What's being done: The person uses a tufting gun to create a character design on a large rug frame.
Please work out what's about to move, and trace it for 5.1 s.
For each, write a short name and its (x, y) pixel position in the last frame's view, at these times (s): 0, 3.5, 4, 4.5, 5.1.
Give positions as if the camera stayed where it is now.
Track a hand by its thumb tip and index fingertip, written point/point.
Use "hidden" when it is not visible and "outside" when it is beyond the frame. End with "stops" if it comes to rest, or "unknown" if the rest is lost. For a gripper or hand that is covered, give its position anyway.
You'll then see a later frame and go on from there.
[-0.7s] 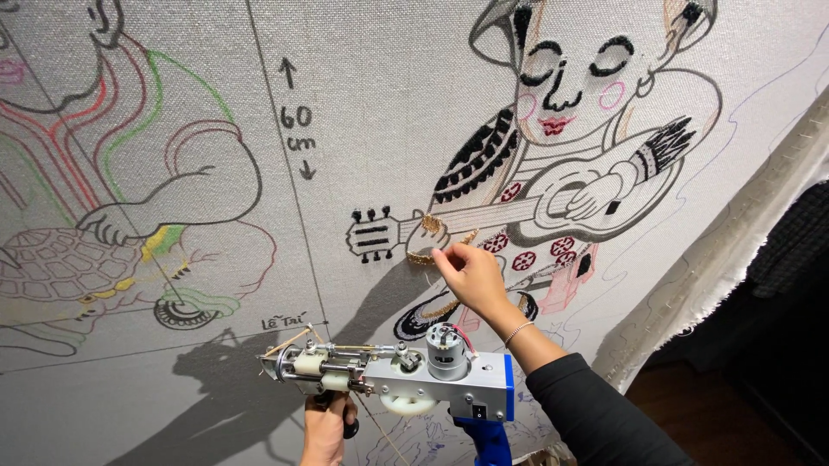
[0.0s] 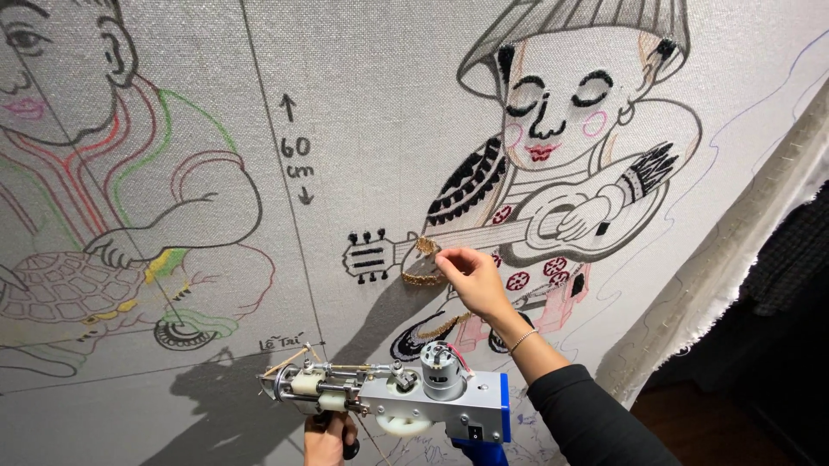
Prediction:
silver and blue tufting gun: (409, 397) (543, 381) (541, 385) (535, 380) (507, 358)
left hand: (343, 404)/(348, 407) (465, 332)/(465, 330) (462, 333)/(466, 330) (458, 328)/(460, 327) (449, 313)/(448, 313)

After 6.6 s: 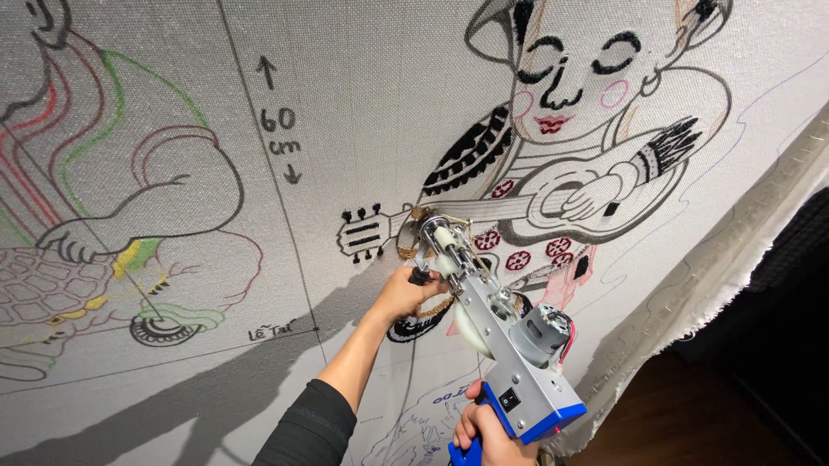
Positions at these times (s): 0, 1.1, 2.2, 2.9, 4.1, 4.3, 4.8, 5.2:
silver and blue tufting gun: (495, 337) (553, 384) (523, 349) (515, 336) (521, 343) (548, 367) (564, 380) (548, 373)
left hand: (446, 287)/(439, 288) (483, 330)/(471, 323) (456, 304)/(457, 306) (452, 292)/(457, 290) (463, 298)/(462, 293) (478, 309)/(474, 303) (491, 324)/(483, 317) (472, 329)/(473, 324)
right hand: (472, 408)/(474, 393) outside/(527, 429) (509, 433)/(491, 398) (497, 413)/(489, 392) (510, 425)/(501, 394) (541, 451)/(526, 409) outside/(532, 420) (547, 465)/(523, 424)

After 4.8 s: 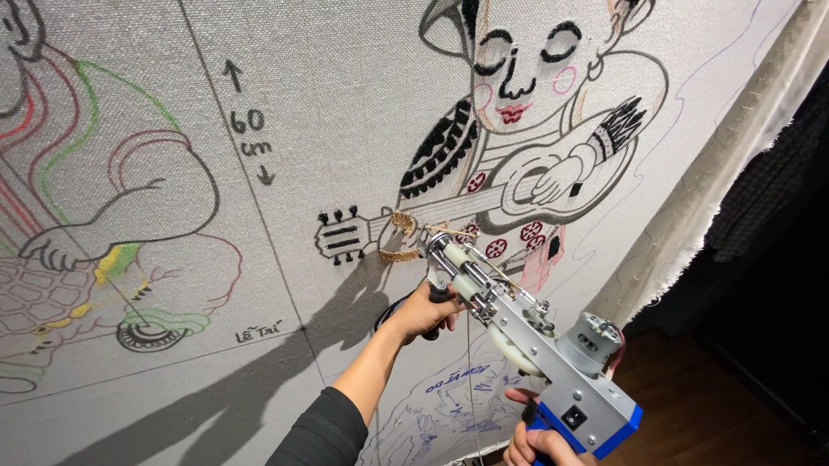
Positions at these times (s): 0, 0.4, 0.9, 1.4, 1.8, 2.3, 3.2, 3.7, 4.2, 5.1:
silver and blue tufting gun: (534, 349) (519, 345) (501, 332) (484, 318) (490, 316) (477, 321) (532, 331) hidden hidden (558, 337)
left hand: (464, 305)/(458, 299) (447, 311)/(449, 307) (441, 299)/(439, 302) (430, 283)/(433, 283) (436, 279)/(437, 282) (440, 278)/(438, 283) (460, 285)/(458, 285) (469, 281)/(465, 275) (409, 231)/(400, 229) (407, 234)/(396, 231)
right hand: (534, 432)/(506, 389) (519, 428)/(497, 394) (490, 410)/(472, 381) (469, 393)/(463, 377) (481, 390)/(473, 366) (481, 397)/(496, 371) unknown

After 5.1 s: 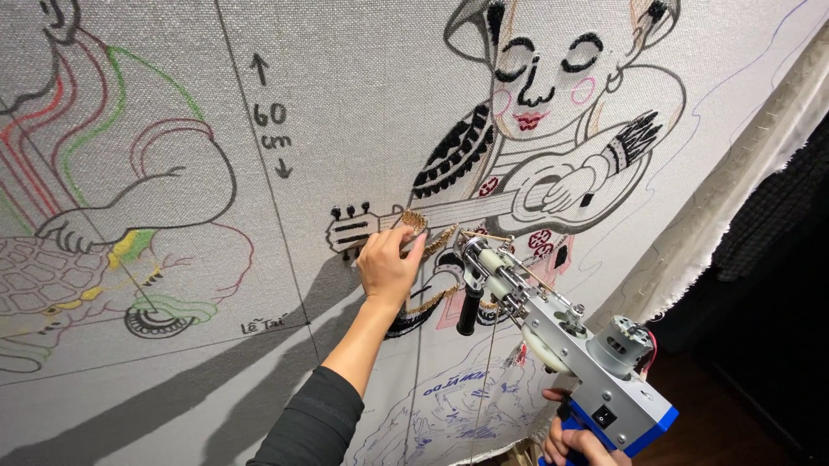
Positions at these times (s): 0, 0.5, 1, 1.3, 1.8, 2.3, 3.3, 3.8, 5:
silver and blue tufting gun: (567, 352) (569, 353) (568, 355) (562, 355) (558, 356) (557, 355) (546, 345) (512, 329) (490, 316)
left hand: (422, 239)/(411, 235) (413, 239)/(405, 242) (419, 233)/(415, 234) (410, 244)/(405, 246) (424, 235)/(418, 231) (421, 273)/(416, 278) (475, 312)/(470, 297) (459, 289)/(448, 293) (446, 276)/(441, 283)
right hand: (574, 427)/(547, 387) (569, 428)/(545, 393) (573, 437)/(553, 400) (571, 440)/(550, 400) (568, 437)/(544, 399) (564, 447)/(543, 410) (551, 433)/(528, 395) (503, 407)/(493, 372) (485, 383)/(487, 366)

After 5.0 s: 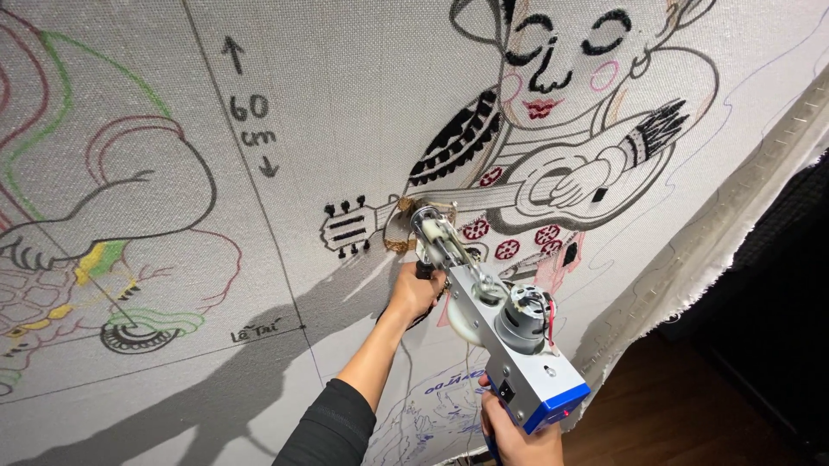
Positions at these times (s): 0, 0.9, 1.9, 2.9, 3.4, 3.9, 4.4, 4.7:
silver and blue tufting gun: (492, 321) (498, 321) (469, 344) (378, 363) (371, 374) (371, 380) (373, 377) (382, 378)
left hand: (445, 275)/(440, 284) (450, 278)/(448, 279) (390, 338)/(400, 348) (318, 376)/(321, 382) (317, 384)/(321, 393) (316, 390)/(319, 401) (316, 387)/(319, 392) (326, 386)/(328, 394)
right hand: (488, 397)/(490, 378) (498, 400)/(501, 375) (611, 330)/(513, 329) (419, 245)/(420, 259) (418, 262)/(433, 224) (423, 256)/(431, 235) (417, 262)/(426, 240) (423, 240)/(431, 238)

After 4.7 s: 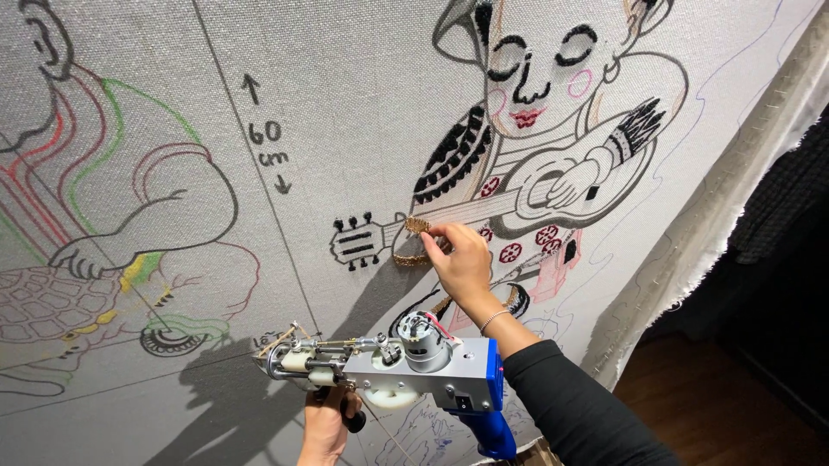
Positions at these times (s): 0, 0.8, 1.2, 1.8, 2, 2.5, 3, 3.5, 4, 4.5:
silver and blue tufting gun: (396, 373) (397, 380) (396, 379) (410, 364) (440, 346) (541, 341) (558, 354) (534, 315) (345, 329) (386, 371)
tan yarn strand: (389, 432) (389, 432) (389, 432) (389, 432) (389, 432) (389, 432) (389, 432) (463, 373) (612, 357) (669, 166)
left hand: (344, 381)/(346, 388) (339, 391)/(343, 394) (341, 391)/(343, 395) (352, 372)/(354, 379) (372, 353)/(376, 361) (450, 319)/(457, 323) (471, 315)/(472, 320) (437, 300)/(439, 302) (286, 337)/(286, 343) (316, 363)/(314, 374)
right hand: (425, 237)/(433, 235) (425, 240)/(437, 241) (431, 255)/(441, 256) (462, 303)/(457, 315) (550, 340)/(491, 349) (562, 403)/(552, 397) (558, 428)/(540, 407) (474, 413)/(479, 410) (761, 315)/(766, 311) (698, 12)/(678, 33)

